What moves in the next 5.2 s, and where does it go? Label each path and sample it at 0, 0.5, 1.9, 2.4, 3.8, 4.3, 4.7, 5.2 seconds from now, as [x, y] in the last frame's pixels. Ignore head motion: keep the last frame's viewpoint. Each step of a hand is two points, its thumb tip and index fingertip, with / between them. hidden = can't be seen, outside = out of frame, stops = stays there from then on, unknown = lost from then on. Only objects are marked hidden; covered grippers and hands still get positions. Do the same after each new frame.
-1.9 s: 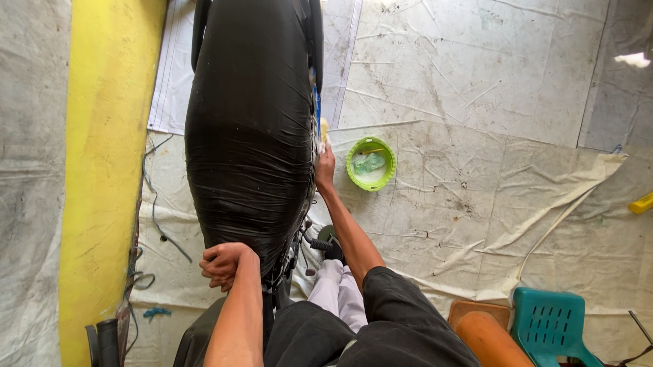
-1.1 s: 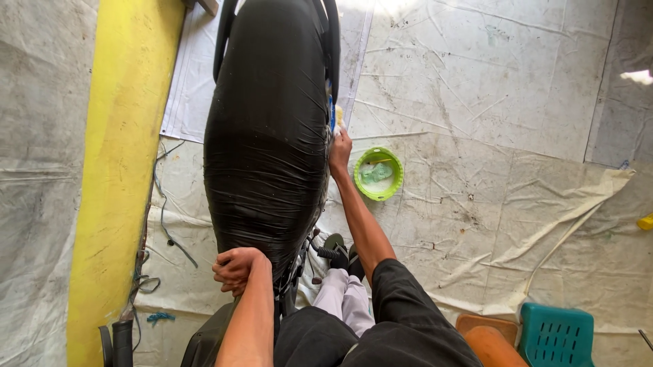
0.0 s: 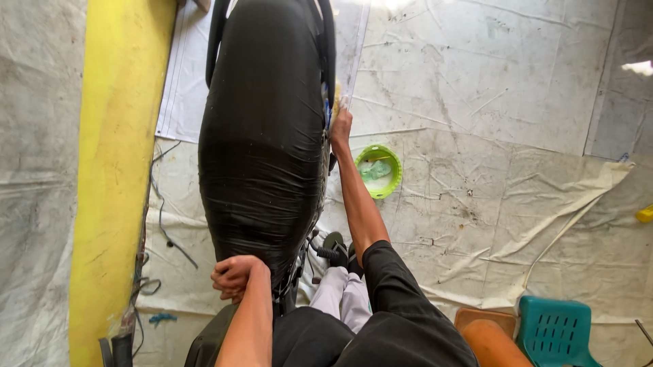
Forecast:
yellow soapy sponge: [337, 102] [337, 87] [336, 109] [336, 114] [344, 99] [340, 104] [339, 95] [339, 111]
right hand: [344, 106]/[336, 112] [345, 99]/[334, 114] [340, 116]/[329, 113] [338, 125]/[327, 127] [336, 108]/[329, 113] [340, 115]/[334, 116] [338, 108]/[331, 106] [336, 121]/[328, 121]

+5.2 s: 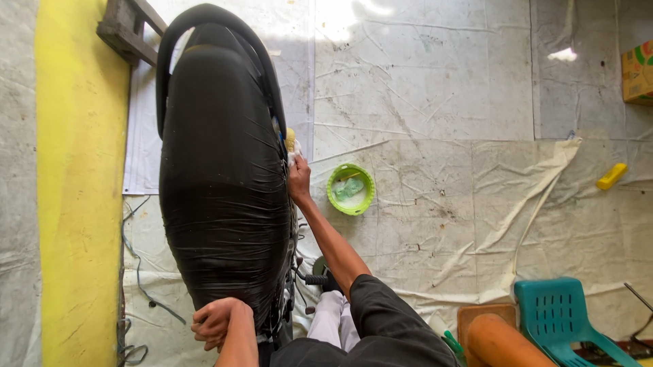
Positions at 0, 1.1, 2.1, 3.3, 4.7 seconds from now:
yellow soapy sponge: [292, 144] [281, 126] [280, 134] [279, 156] [290, 183]
left hand: [192, 327]/[203, 323] [186, 322]/[198, 315] [183, 318]/[194, 311] [181, 316]/[195, 308] [192, 307]/[207, 299]
right hand: [291, 153]/[283, 155] [284, 146]/[278, 141] [281, 151]/[278, 145] [280, 175]/[279, 168] [293, 199]/[295, 187]

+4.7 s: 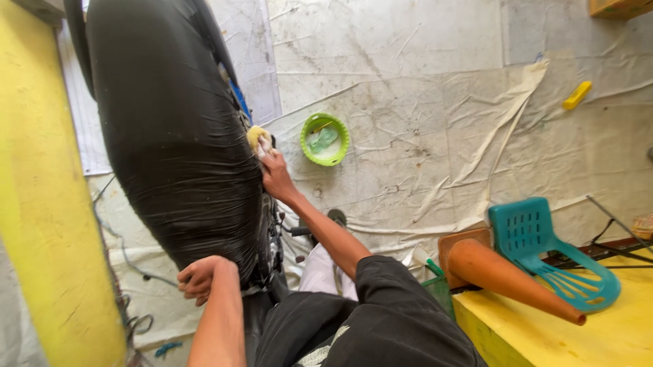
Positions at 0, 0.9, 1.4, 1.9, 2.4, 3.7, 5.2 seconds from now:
yellow soapy sponge: [258, 140] [255, 143] [251, 133] [258, 151] [262, 167] [234, 71] [240, 90]
left hand: [179, 274]/[195, 265] [172, 289]/[187, 279] [173, 291]/[189, 281] [172, 290]/[189, 281] [171, 288]/[191, 277] [177, 288]/[185, 283] [174, 286]/[189, 277]
right hand: [264, 157]/[264, 143] [255, 165]/[252, 149] [254, 156]/[251, 138] [263, 179]/[255, 154] [264, 196]/[261, 166] [235, 81]/[228, 55] [244, 88]/[236, 84]

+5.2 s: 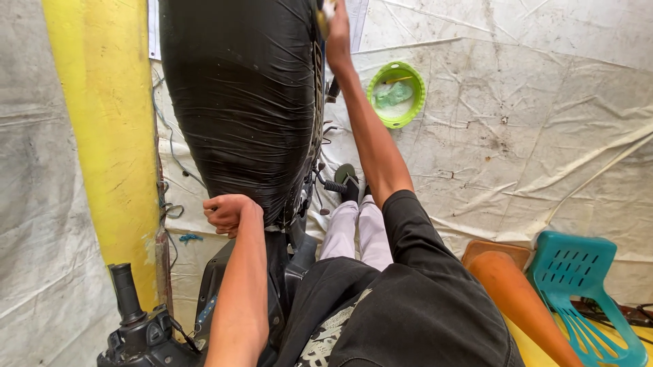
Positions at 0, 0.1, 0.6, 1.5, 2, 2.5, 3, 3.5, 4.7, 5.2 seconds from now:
yellow soapy sponge: [325, 16] [329, 13] [331, 1] [318, 31] [321, 54] [321, 54] [323, 50] [318, 59] [319, 99] [320, 109]
left hand: [205, 208]/[220, 204] [206, 209]/[222, 205] [209, 210]/[216, 207] [200, 214]/[216, 207] [200, 211]/[212, 208] [198, 210]/[213, 205] [200, 206]/[214, 203] [197, 209]/[210, 205] stops
right hand: [332, 15]/[324, 8] [335, 3]/outside outside [321, 38]/[313, 32] [318, 55]/[321, 39] [321, 53]/[328, 41] [321, 47]/[324, 33] [320, 58]/[331, 34] [325, 96]/[320, 87] [328, 108]/[315, 105]

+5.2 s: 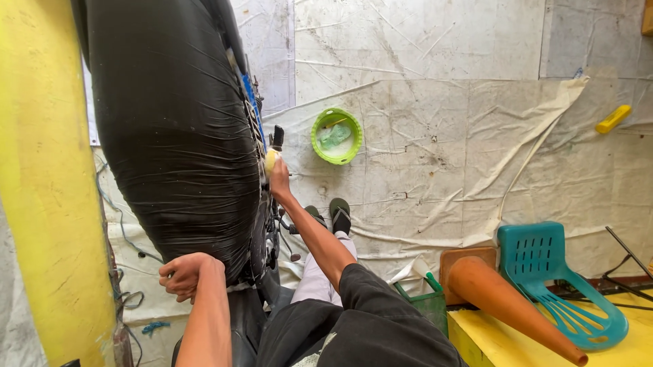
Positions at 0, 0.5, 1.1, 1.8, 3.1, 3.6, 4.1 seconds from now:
yellow soapy sponge: [271, 160] [268, 171] [269, 186] [274, 197] [275, 221] [274, 205] [270, 204]
left hand: [160, 278]/[172, 273] [155, 275]/[165, 272] [153, 272]/[161, 270] [163, 259]/[162, 257] [171, 242]/[167, 243] [171, 248]/[168, 249] [170, 251]/[168, 251]
right hand: [278, 157]/[267, 157] [275, 169]/[269, 164] [273, 188]/[270, 183] [281, 196]/[270, 197] [278, 211]/[270, 214] [281, 195]/[271, 204] [273, 202]/[277, 193]

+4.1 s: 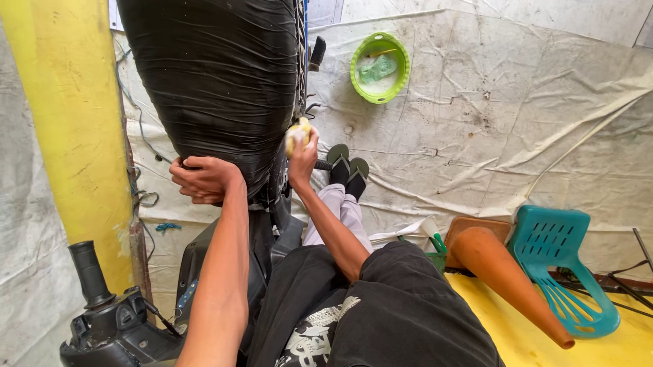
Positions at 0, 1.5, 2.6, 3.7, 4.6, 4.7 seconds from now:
yellow soapy sponge: [297, 136] [284, 159] [263, 199] [273, 184] [283, 176] [290, 159]
right hand: [301, 134]/[306, 125] [281, 171]/[284, 153] [260, 196]/[268, 190] [272, 171]/[263, 172] [292, 164]/[283, 162] [305, 146]/[292, 145]

